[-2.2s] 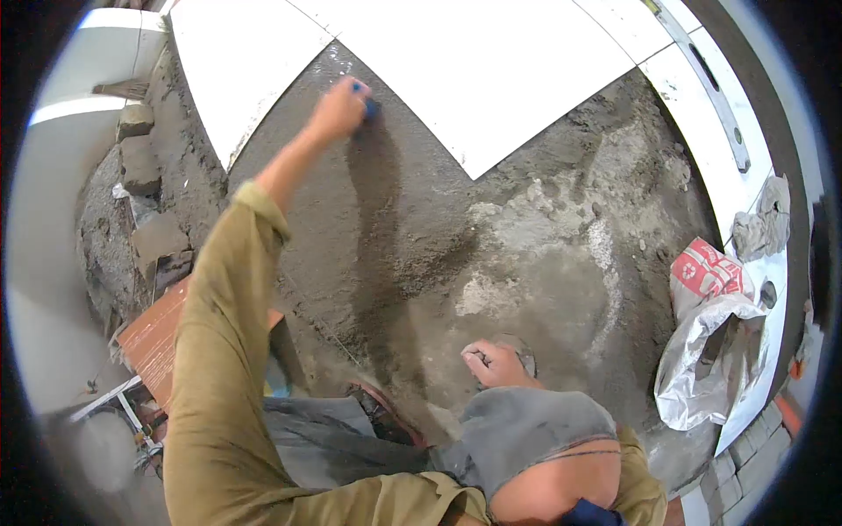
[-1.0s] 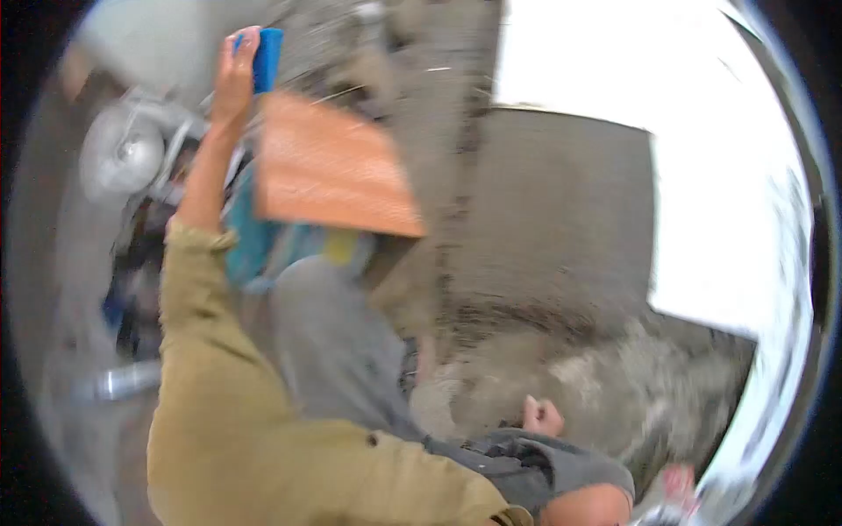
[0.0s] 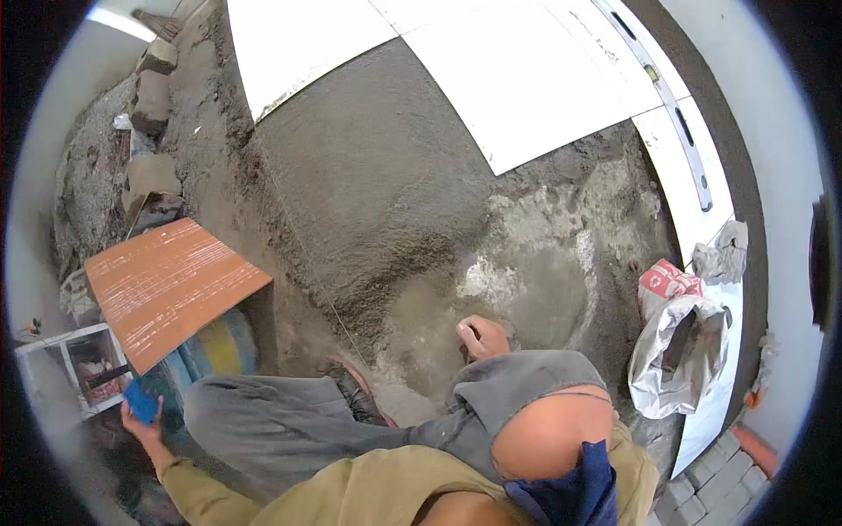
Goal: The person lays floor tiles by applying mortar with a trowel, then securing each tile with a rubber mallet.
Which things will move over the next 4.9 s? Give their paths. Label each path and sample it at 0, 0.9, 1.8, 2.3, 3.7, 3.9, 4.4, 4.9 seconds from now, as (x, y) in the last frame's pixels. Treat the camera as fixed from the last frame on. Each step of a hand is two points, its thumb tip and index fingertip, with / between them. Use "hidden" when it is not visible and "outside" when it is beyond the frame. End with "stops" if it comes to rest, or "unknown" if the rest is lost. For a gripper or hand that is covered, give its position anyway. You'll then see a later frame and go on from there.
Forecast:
small blue plastic cup: (141, 401) (412, 109) (422, 214) (360, 66) (125, 375) (183, 351) (136, 390) (240, 272)
left hand: (130, 403)/(130, 384) (431, 97)/(419, 97) (441, 205)/(419, 202) (371, 68)/(358, 72) (119, 362)/(114, 351) (183, 352)/(174, 338) (123, 390)/(127, 371) (239, 267)/(259, 240)
right hand: (462, 327)/(464, 327) (469, 325)/(470, 326) (466, 326)/(467, 326) (470, 323)/(469, 323) (490, 300)/(488, 286) (447, 336)/(447, 330) (454, 342)/(456, 339) (452, 337)/(453, 334)

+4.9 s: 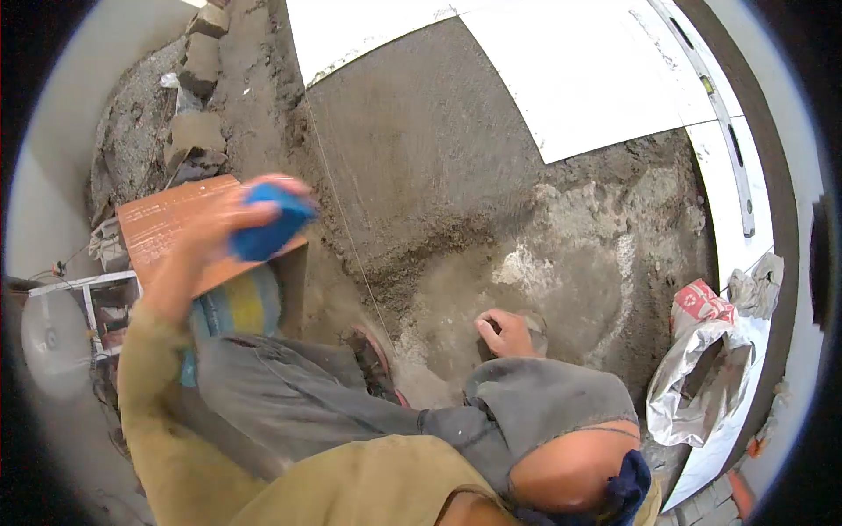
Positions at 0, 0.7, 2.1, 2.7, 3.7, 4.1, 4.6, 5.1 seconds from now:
small blue plastic cup: (271, 222) (381, 73) (123, 302) hidden (369, 132) (366, 167) (358, 153) (288, 70)
left hand: (270, 216)/(296, 194) (392, 58)/(391, 58) (116, 287)/(123, 287) (177, 314)/(183, 311) (380, 118)/(374, 122) (380, 154)/(378, 158) (357, 128)/(349, 145) (299, 56)/(290, 61)

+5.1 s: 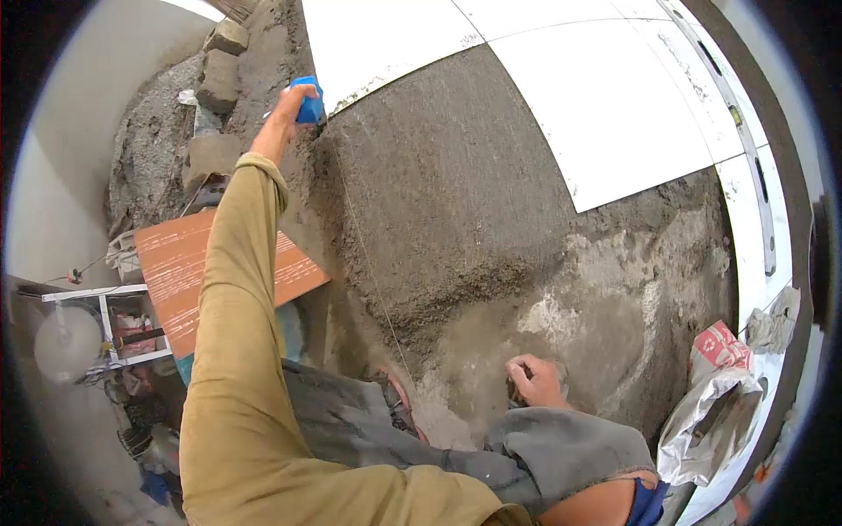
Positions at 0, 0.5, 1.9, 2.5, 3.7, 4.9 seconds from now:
small blue plastic cup: (308, 101) (318, 99) (487, 33) (543, 102) hidden hidden
left hand: (319, 87)/(310, 90) (320, 94)/(304, 89) (486, 29)/(490, 28) (542, 92)/(550, 96) (199, 357)/(201, 356) unknown
right hand: (514, 366)/(514, 365) (518, 363)/(517, 365) (526, 359)/(519, 364) (526, 359)/(519, 363) (623, 356)/(621, 359) unknown

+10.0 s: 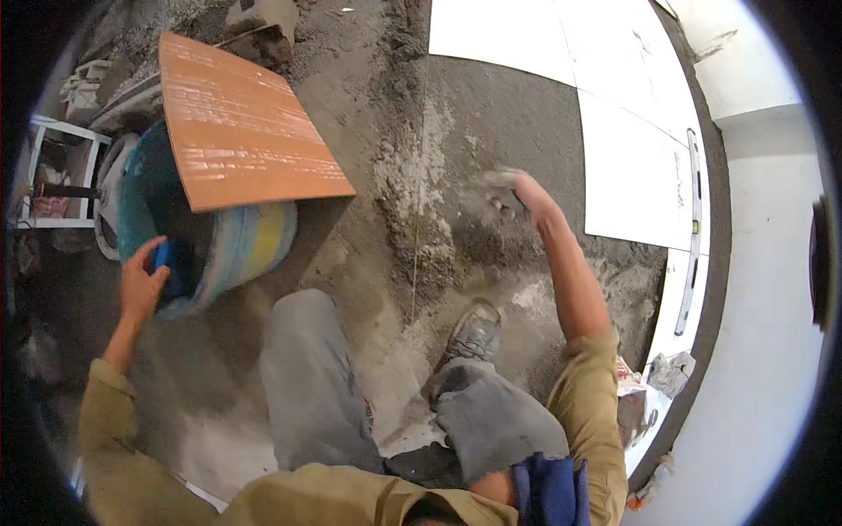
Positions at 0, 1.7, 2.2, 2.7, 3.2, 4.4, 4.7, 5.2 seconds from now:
small blue plastic cup: (170, 266) hidden (157, 261) (164, 267) (159, 268) hidden hidden (153, 255)
white and red cement sack: (633, 404) (633, 404) (633, 404) (633, 404) (633, 404) (633, 404) (633, 404) (600, 419)

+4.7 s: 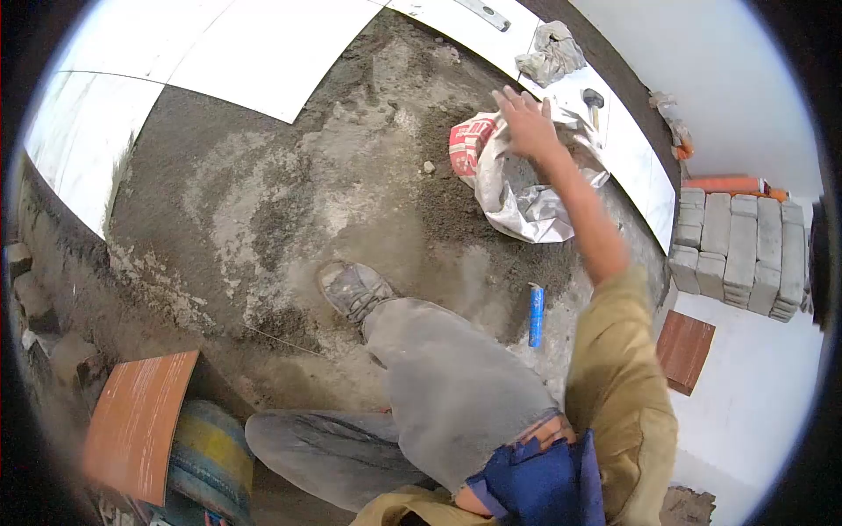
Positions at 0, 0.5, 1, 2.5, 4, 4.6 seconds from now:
white and red cement sack: (529, 176) (529, 190) (526, 169) (493, 180) stops
right hand: (506, 133)/(498, 91) (559, 157)/(551, 144) (542, 152)/(545, 143) (195, 225)/(194, 231) (536, 137)/(536, 147) (155, 230)/(159, 233)

